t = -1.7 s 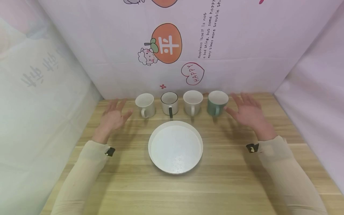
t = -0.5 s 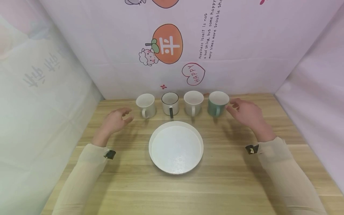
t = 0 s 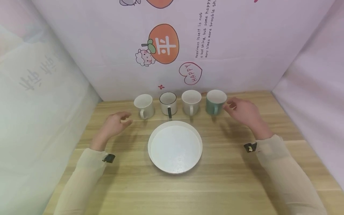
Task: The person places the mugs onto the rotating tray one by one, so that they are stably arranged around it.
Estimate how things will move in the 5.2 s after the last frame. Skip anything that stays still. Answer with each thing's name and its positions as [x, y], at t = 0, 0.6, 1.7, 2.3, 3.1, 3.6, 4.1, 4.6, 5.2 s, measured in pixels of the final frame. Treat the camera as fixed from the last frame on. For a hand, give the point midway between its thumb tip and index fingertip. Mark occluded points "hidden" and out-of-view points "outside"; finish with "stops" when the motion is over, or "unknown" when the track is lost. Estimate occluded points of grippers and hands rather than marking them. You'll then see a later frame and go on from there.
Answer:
left hand: [135, 117] [137, 121] [142, 126] [144, 129] [148, 132] [149, 134] [150, 135] [152, 137] [154, 137]
right hand: [228, 104] [228, 106] [226, 108] [225, 109] [224, 109] [224, 109] [224, 109] stops

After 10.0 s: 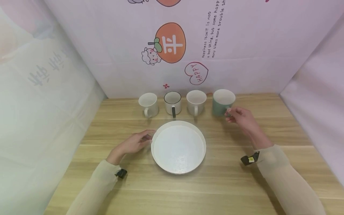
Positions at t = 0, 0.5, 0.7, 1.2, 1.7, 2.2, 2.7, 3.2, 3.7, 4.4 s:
green mug: [223, 103] [222, 103] [220, 104] [217, 105] [210, 108] [205, 110] [198, 112] [191, 116] [184, 121] [175, 124]
right hand: [231, 112] [230, 113] [229, 114] [226, 117] [221, 119] [216, 121] [212, 124] [204, 128] [197, 132] [189, 135]

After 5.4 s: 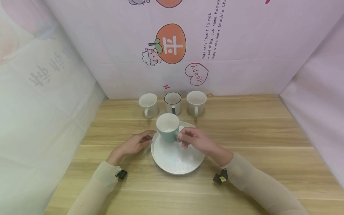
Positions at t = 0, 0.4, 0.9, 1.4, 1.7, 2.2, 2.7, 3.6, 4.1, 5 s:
green mug: [168, 128] [166, 129] [164, 131] [163, 132] [163, 131] [163, 130] [164, 129] [163, 130] [161, 134] [161, 134]
right hand: [182, 138] [180, 139] [177, 142] [177, 142] [178, 138] [180, 131] [181, 127] [180, 123] [184, 121] [196, 118]

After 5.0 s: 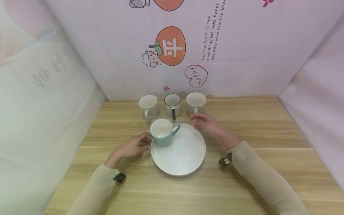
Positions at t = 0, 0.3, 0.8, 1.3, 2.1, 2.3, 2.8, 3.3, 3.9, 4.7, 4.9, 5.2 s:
right hand: [195, 119] [198, 117] [201, 116] [203, 115] [202, 113] [200, 114] [200, 114] [206, 111] [204, 111] [206, 111] stops

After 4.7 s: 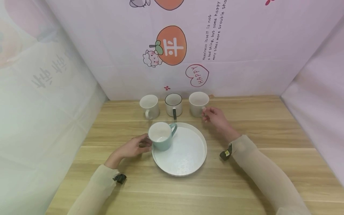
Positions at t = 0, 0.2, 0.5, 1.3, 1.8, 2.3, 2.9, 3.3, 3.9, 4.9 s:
plain white mug: [199, 104] [199, 104] [199, 105] [200, 108] [199, 110] [198, 112] [196, 114] [192, 119] [188, 126] [184, 130]
right hand: [207, 111] [207, 111] [208, 112] [209, 115] [210, 118] [210, 120] [209, 124] [208, 128] [206, 134] [201, 137]

